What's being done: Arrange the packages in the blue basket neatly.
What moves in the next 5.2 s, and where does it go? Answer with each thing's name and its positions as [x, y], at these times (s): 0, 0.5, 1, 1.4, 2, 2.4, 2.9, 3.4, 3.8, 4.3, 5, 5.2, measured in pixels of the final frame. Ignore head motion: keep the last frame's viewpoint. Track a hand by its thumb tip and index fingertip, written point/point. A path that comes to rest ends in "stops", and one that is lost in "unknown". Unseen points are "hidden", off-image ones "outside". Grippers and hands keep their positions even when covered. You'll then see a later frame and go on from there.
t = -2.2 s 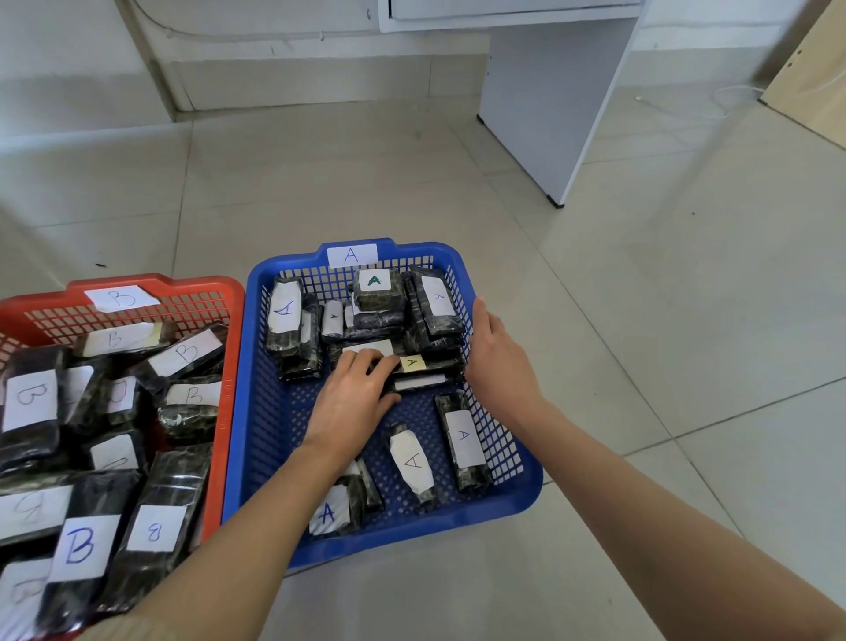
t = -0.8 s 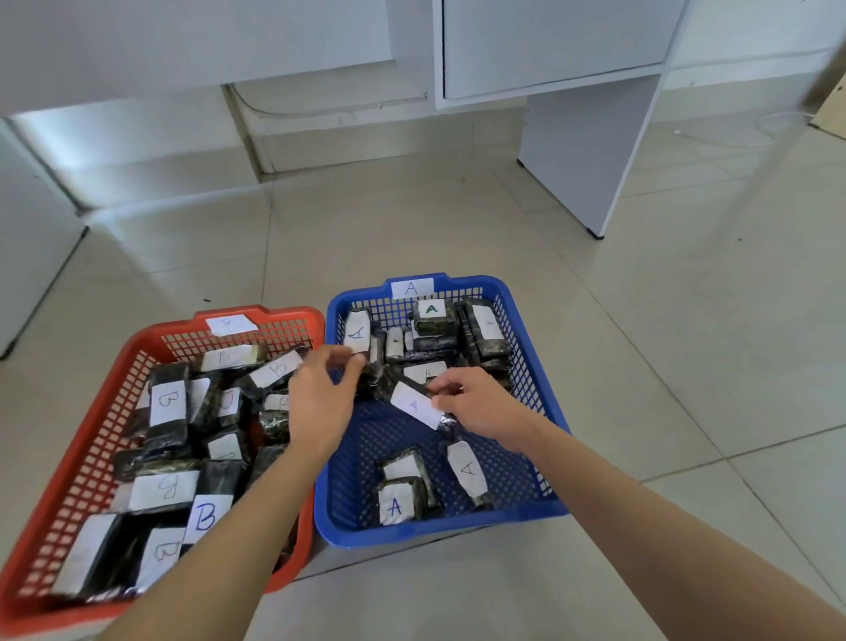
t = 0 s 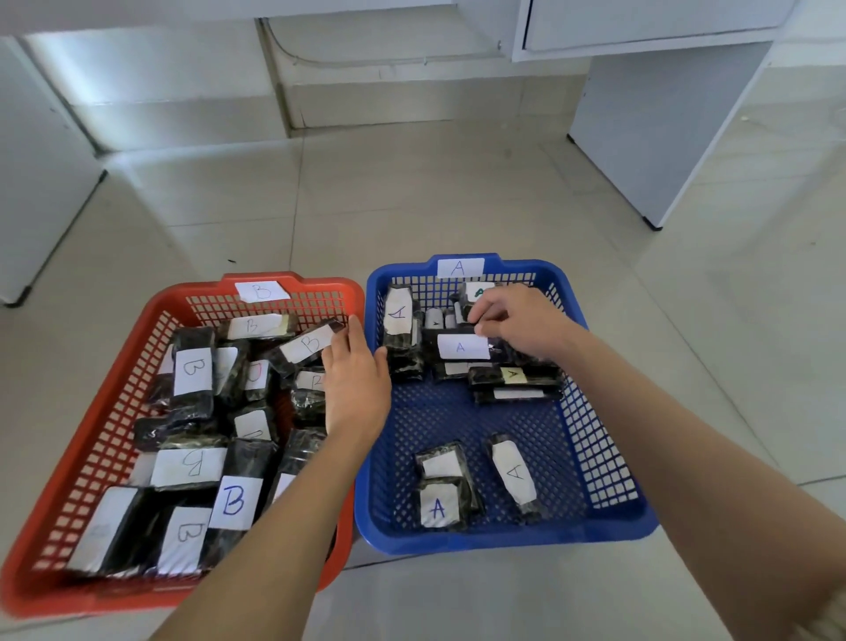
narrow tapered package labelled A: [513, 473] [513, 473] [513, 473] [522, 489] [529, 389] [537, 366] [515, 351] [522, 379] [498, 432] [498, 439] stops
flat rectangular package labelled A: [444, 464] [444, 464] [444, 464] [444, 464] [441, 464] [437, 359] [439, 316] [439, 336] [445, 331] [439, 334] [431, 313] [431, 311]
left hand: [378, 342]/[346, 310] [378, 342]/[346, 310] [377, 342]/[347, 311] [379, 343]/[349, 312] [459, 466]/[441, 446] [428, 337]/[422, 329] [431, 324]/[412, 325] [439, 351]/[428, 357] [436, 346]/[436, 362] [390, 330]/[363, 297] [402, 332]/[399, 305] [402, 334]/[398, 310]
right hand: [477, 326]/[470, 321] [471, 340]/[468, 326] [462, 359]/[454, 334] [486, 456]/[500, 410] [520, 358]/[532, 356] [530, 337]/[544, 342] [521, 332]/[528, 331] [517, 356]/[523, 350] [480, 416]/[487, 399] [461, 388]/[443, 342] [441, 330]/[432, 301] [447, 342]/[439, 315]

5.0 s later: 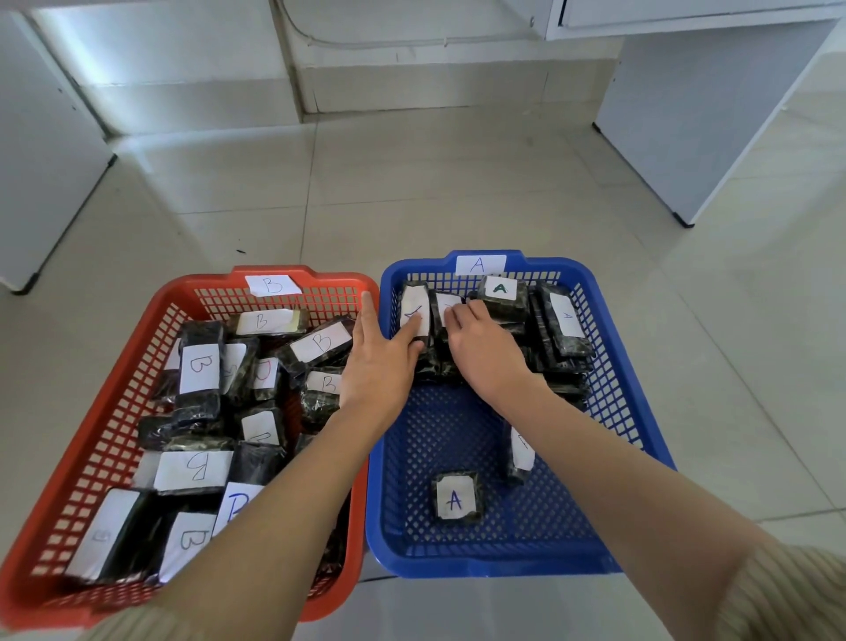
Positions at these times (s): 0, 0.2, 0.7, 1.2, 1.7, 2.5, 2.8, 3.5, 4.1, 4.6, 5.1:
narrow tapered package labelled A: [521, 452] [521, 452] [513, 438] [507, 436] [539, 442] [539, 442] [539, 442] [539, 442] [539, 454] [580, 345] [571, 324]
small square package with blue A: [456, 497] [456, 497] [456, 497] [456, 497] [456, 497] [456, 497] [456, 497] [456, 497] [454, 491] [461, 372] [460, 294]
left hand: [418, 332]/[415, 304] [418, 334]/[414, 308] [455, 340]/[441, 306] [445, 341]/[444, 306] [439, 344]/[425, 319] [448, 330]/[440, 313] [456, 327]/[443, 311] [441, 331]/[441, 312] [484, 523]/[462, 478] [479, 385]/[475, 340] [464, 309]/[463, 285]
right hand: [459, 331]/[450, 300] [466, 344]/[458, 315] [491, 425]/[522, 372] [480, 418]/[507, 363] [510, 318]/[503, 277] [513, 328]/[503, 279] [520, 321]/[508, 282] [518, 318]/[510, 276] [530, 440]/[517, 405] [557, 344]/[566, 340] [552, 332]/[556, 321]

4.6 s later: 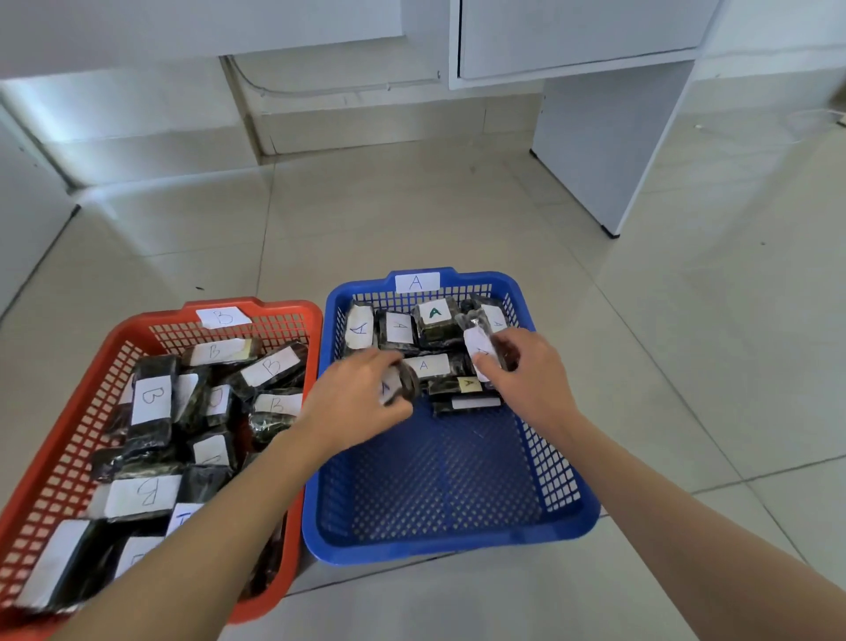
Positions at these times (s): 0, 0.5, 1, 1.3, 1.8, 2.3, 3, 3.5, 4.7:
narrow tapered package labelled A: [481, 348] [476, 333] [440, 344] [435, 359] [431, 365] [431, 366] [419, 366] [421, 362] [417, 351]
small square package with blue A: [397, 383] [400, 312] [398, 317] [398, 317] [388, 311] [401, 316] stops
left hand: [409, 393]/[406, 352] [402, 326]/[402, 305] [376, 350]/[373, 321] [370, 348]/[358, 319] [386, 345]/[375, 299] [390, 347]/[387, 304] [379, 340]/[411, 297] [355, 326]/[351, 286] [337, 353]/[311, 320]
right hand: [477, 350]/[487, 346] [475, 340]/[479, 330] [453, 347]/[443, 331] [445, 354]/[436, 341] [444, 360]/[434, 345] [442, 361]/[434, 347] [437, 367]/[424, 353] [450, 368]/[428, 339] [441, 387]/[426, 351]

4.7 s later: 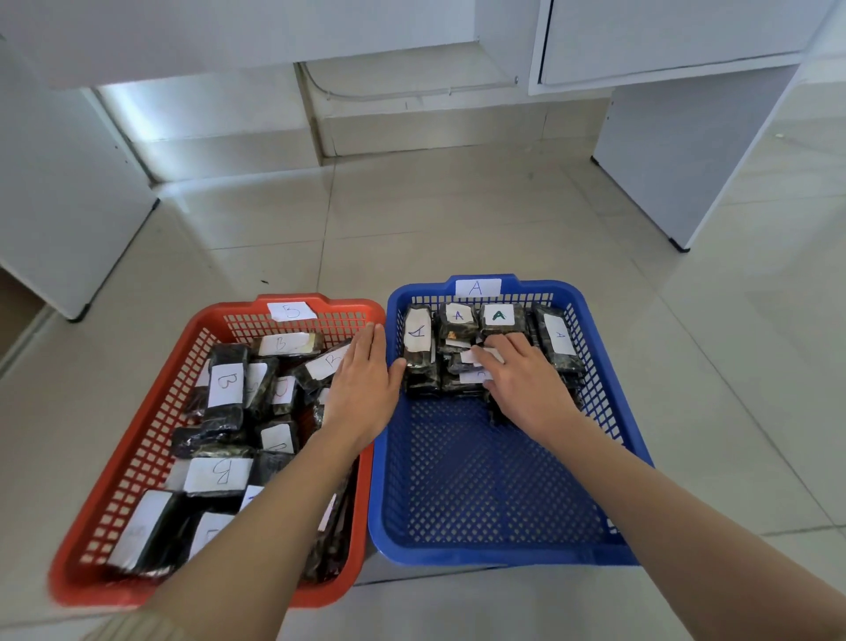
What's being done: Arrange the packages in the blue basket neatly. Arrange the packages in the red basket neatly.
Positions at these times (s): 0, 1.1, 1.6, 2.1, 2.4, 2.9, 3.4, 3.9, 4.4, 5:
narrow tapered package labelled A: [476, 357] [507, 354] stops
chunky shiny package labelled B: [324, 403] [343, 400] [326, 395] [383, 324] [381, 326] [350, 331] [397, 326] [392, 332] stops
thin black package labelled B: hidden hidden hidden [323, 336] [326, 338] [196, 419] [183, 428] stops
left hand: [402, 354]/[376, 319] [148, 418]/[147, 426] [206, 388]/[188, 364] [342, 349]/[319, 333] [320, 329]/[312, 323] [199, 374]/[218, 366] [339, 386]/[320, 355] [353, 385]/[313, 350] [349, 404]/[325, 350] [341, 371]/[319, 345]
right hand: [498, 395]/[486, 358] [345, 403]/[344, 369] [315, 405]/[313, 363] [382, 333]/[390, 301] [380, 335]/[388, 304] [349, 337]/[359, 305] [398, 325]/[408, 288] [380, 346]/[384, 302] stops

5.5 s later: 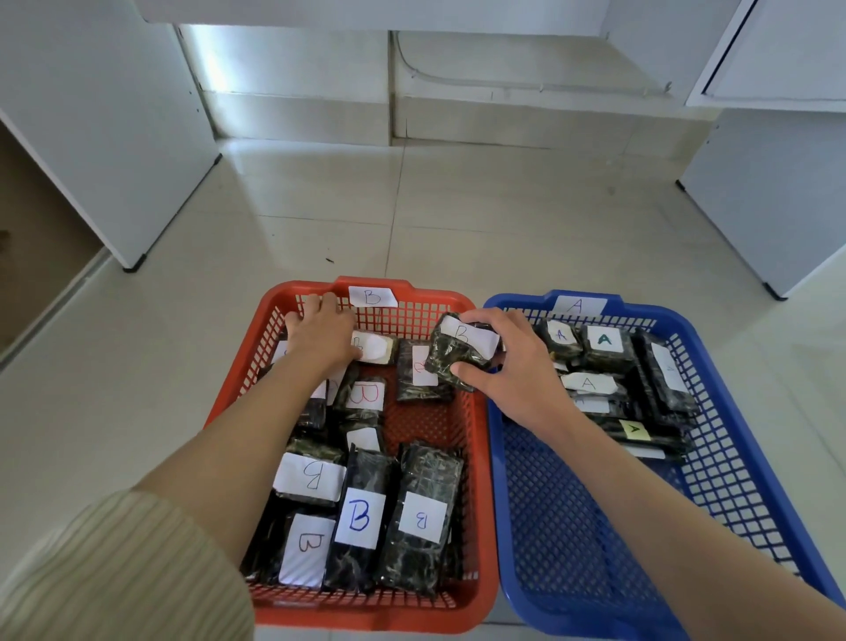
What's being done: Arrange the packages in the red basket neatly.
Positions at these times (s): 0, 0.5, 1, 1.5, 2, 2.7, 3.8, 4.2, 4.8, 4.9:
chunky shiny package labelled B: [461, 349] [433, 342] [411, 362] [424, 357] [403, 409] [365, 415] hidden hidden [368, 421] [374, 419]
package with yellow-edged B label: [369, 348] [290, 273] [302, 437] [308, 549] stops
black package with blue B: [279, 352] [279, 352] [279, 352] [276, 358] [273, 365] [312, 314] [436, 360] [444, 364] [419, 369] [419, 369]
left hand: [360, 343]/[350, 310] [288, 275]/[277, 261] [305, 431]/[298, 416] [318, 355]/[310, 330] [297, 325]/[309, 324] [282, 273]/[301, 268] [441, 404]/[429, 342] [449, 409]/[432, 353] [338, 383]/[332, 336] [331, 365]/[327, 335]
right hand: [453, 363]/[460, 316] [418, 350]/[433, 307] [397, 371]/[410, 327] [413, 368]/[422, 321] [406, 422]/[391, 365] [363, 429]/[371, 368] [457, 388]/[478, 332] [468, 398]/[490, 340] [348, 446]/[352, 384] [355, 442]/[356, 386]

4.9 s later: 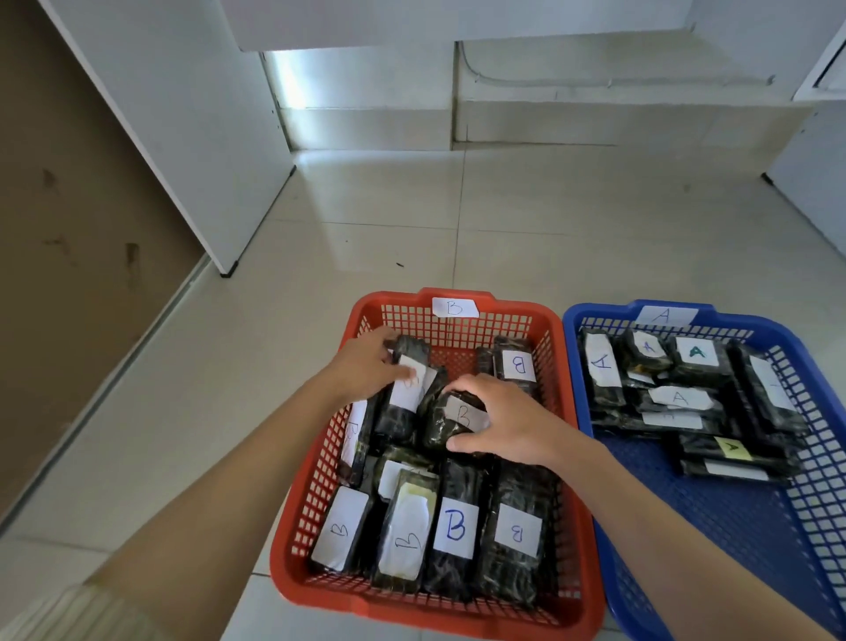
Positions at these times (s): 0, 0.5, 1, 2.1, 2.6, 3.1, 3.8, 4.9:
chunky shiny package labelled B: [459, 419] [503, 378] [517, 391] [551, 355] [549, 361] [529, 342] [456, 354] [453, 363]
long black package labelled B: [407, 385] [389, 337] [391, 479] stops
short dark package labelled B: [430, 382] [430, 382] [430, 382] [459, 369] [507, 426] stops
small flat package with red B: [449, 403] [449, 403] [449, 403] [449, 403] [449, 403] [455, 416] [427, 399] [474, 335]
left hand: [417, 366]/[409, 337] [384, 312]/[376, 299] [418, 467]/[407, 450] [462, 364]/[461, 357] [468, 387]/[459, 391] [462, 410]/[461, 384] [431, 413]/[443, 392] [424, 346]/[430, 339]
right hand: [443, 440]/[440, 386] [488, 376]/[492, 338] [501, 397]/[503, 350] [538, 356]/[552, 319] [534, 364]/[549, 321] [513, 346]/[534, 302] [460, 354]/[458, 329] [477, 329]/[484, 311]

